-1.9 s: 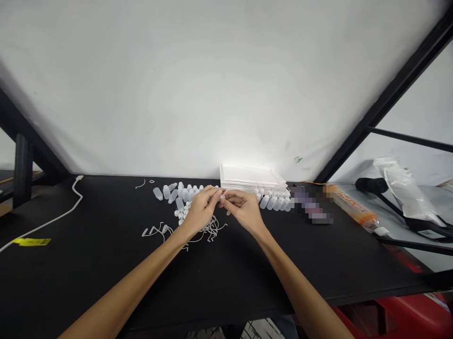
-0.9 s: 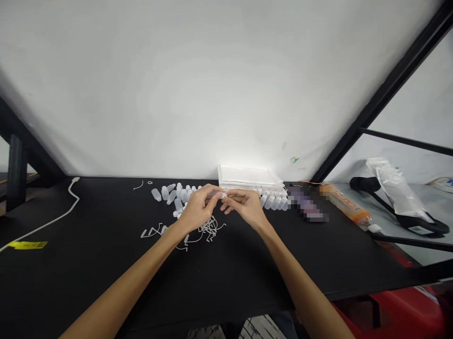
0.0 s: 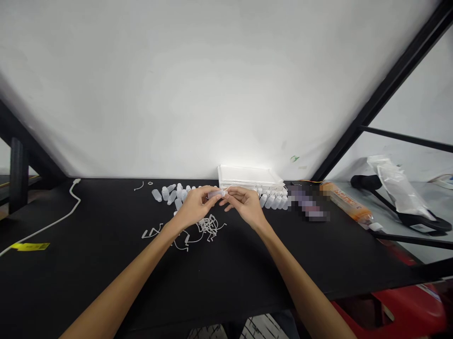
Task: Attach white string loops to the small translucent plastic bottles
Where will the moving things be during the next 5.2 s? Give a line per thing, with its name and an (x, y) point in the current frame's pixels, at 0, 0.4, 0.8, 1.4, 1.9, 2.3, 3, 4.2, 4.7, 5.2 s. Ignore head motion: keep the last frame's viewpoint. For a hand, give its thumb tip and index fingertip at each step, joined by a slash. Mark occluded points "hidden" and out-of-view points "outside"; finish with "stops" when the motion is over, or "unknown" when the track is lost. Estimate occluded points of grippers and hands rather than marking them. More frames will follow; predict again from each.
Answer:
white string loop: (224, 192) (226, 193) (226, 195) (225, 196) (236, 193) (235, 197) (233, 199) (234, 198) (232, 205) (230, 200)
left hand: (222, 195)/(224, 193) (223, 197)/(226, 194) (222, 199)/(227, 194) (222, 197)/(229, 195) (222, 196)/(227, 194) (223, 200)/(229, 194) (224, 200)/(233, 196) (223, 196)/(228, 190) (224, 199)/(229, 193) (224, 200)/(231, 196)

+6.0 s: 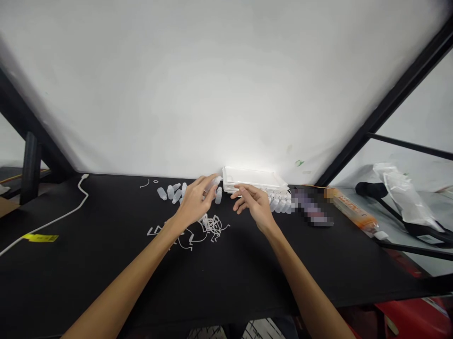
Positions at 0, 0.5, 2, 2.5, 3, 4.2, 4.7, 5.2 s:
small translucent plastic bottle: (213, 184) (200, 181) (215, 198) (214, 200) (217, 203) stops
white string loop: (221, 181) hidden (220, 187) (221, 186) (224, 188) (220, 193) (221, 192) (220, 189)
left hand: (217, 186)/(221, 176) (207, 176)/(210, 170) (222, 189)/(218, 197) stops
right hand: (240, 187)/(233, 187) (211, 206)/(207, 205) (224, 196)/(222, 194) (221, 196)/(222, 203) (227, 189)/(222, 202) (220, 198)/(226, 212) stops

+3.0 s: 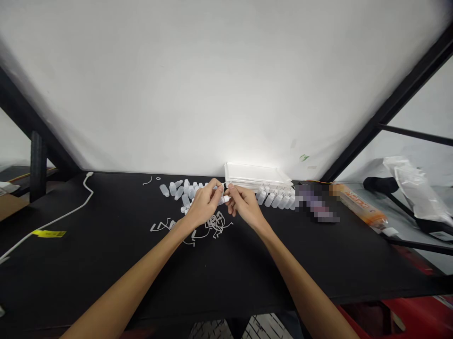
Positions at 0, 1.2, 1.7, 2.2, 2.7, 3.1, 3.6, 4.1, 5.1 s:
small translucent plastic bottle: (219, 200) (218, 201) (219, 201) (219, 200) (221, 209) (223, 211) (224, 210) hidden hidden
white string loop: (226, 185) (222, 189) (223, 189) (222, 185) (230, 189) (230, 193) (232, 196) (234, 189) (234, 188)
small white bottle cap: (226, 199) (223, 202) (223, 202) (223, 200) (228, 208) (229, 211) (230, 210) hidden hidden
left hand: (223, 188)/(222, 195) (222, 189)/(221, 195) (222, 189)/(221, 196) (223, 189)/(221, 196) (227, 196)/(224, 204) (226, 198)/(225, 206) (233, 199)/(230, 208) (230, 188)/(230, 199) (231, 188)/(229, 200)
right hand: (229, 185)/(224, 198) (222, 194)/(228, 209) (221, 195)/(227, 209) (222, 195)/(226, 206) (236, 184)/(233, 187) (231, 191)/(230, 195) (232, 191)/(234, 193) (239, 185)/(238, 187) (238, 185)/(237, 188)

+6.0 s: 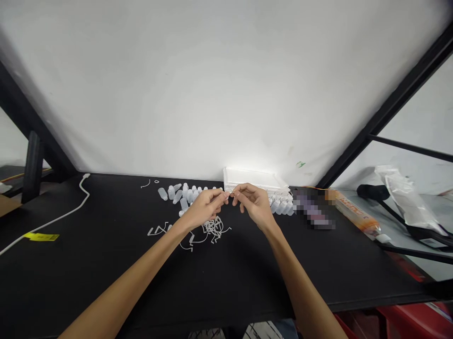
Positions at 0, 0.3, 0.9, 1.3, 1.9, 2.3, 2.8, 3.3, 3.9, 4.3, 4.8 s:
small translucent plastic bottle: hidden hidden (221, 197) (260, 201) (251, 201) (252, 201) (251, 200) (251, 200) hidden hidden hidden
white string loop: (231, 194) (230, 196) (234, 187) (268, 189) hidden hidden hidden hidden hidden hidden hidden
small white bottle cap: hidden hidden (226, 195) (264, 194) (255, 195) (255, 196) (254, 195) (254, 195) hidden hidden hidden
small translucent plastic bottle: hidden hidden hidden hidden (198, 194) (199, 193) (209, 184) (197, 187) (200, 194) (214, 200) (210, 196)
white string loop: hidden hidden hidden hidden hidden hidden (219, 224) (225, 213) (230, 203) stops
white string loop: hidden hidden hidden hidden hidden hidden (221, 226) (227, 216) (230, 206) (227, 207) (224, 205)
left hand: (230, 192)/(225, 205) (231, 193)/(224, 207) (226, 190)/(222, 206) (214, 187)/(211, 196) (204, 192)/(204, 192) (204, 192)/(204, 192) (206, 178)/(203, 174) (203, 176)/(204, 172) (210, 186)/(216, 186) (228, 203)/(227, 204) (223, 197)/(223, 201)
right hand: (234, 192)/(234, 195) (232, 193)/(232, 196) (228, 193)/(227, 196) (262, 186)/(258, 188) (258, 192)/(253, 193) (259, 189)/(255, 190) (220, 219)/(217, 219) (227, 207)/(222, 207) (231, 196)/(230, 197) (229, 199)/(227, 200) (231, 197)/(229, 198)

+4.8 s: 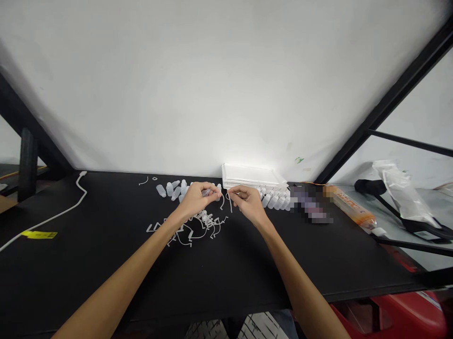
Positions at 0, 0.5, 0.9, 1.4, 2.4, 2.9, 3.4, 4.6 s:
small translucent plastic bottle: (208, 192) (216, 193) (212, 202) (213, 202) (211, 201) (211, 202) (222, 191) (222, 193)
white string loop: (230, 201) (232, 199) (223, 205) (221, 209) (219, 213) (217, 214) (231, 192) (230, 195)
white string loop: (223, 201) (225, 212) stops
left hand: (222, 194)/(222, 197) (225, 198)/(228, 193) (212, 183)/(218, 185) (210, 184)/(217, 187) (208, 178)/(214, 182) (208, 179)/(215, 183) (226, 191)/(228, 189) (224, 188)/(221, 199)
right hand: (230, 193)/(227, 194) (230, 191)/(227, 192) (220, 198)/(218, 198) (217, 200)/(217, 200) (216, 200)/(207, 196) (213, 203)/(204, 197) (230, 188)/(223, 187) (226, 197)/(221, 190)

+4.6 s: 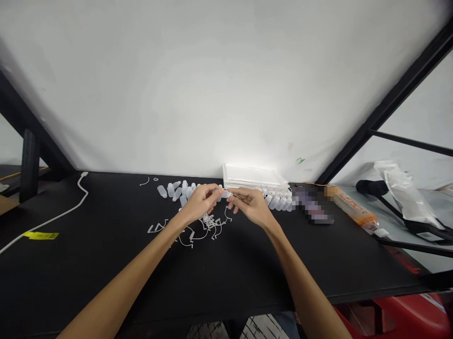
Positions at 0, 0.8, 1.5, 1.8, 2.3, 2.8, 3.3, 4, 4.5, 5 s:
white string loop: (231, 196) (232, 197) (234, 202) (233, 200) (236, 192) (236, 192) (234, 193) (237, 193) (237, 198) (237, 204)
left hand: (225, 189)/(222, 200) (226, 195)/(231, 191) (225, 195)/(233, 191) (226, 195)/(234, 190) (226, 193)/(232, 184) (226, 193)/(233, 187) stops
right hand: (227, 198)/(222, 191) (230, 195)/(224, 189) (231, 193)/(226, 191) (231, 193)/(229, 190) (231, 194)/(226, 187) (231, 193)/(228, 186) (231, 192)/(229, 187) (232, 193)/(232, 188) (230, 193)/(227, 188) (231, 195)/(228, 192)

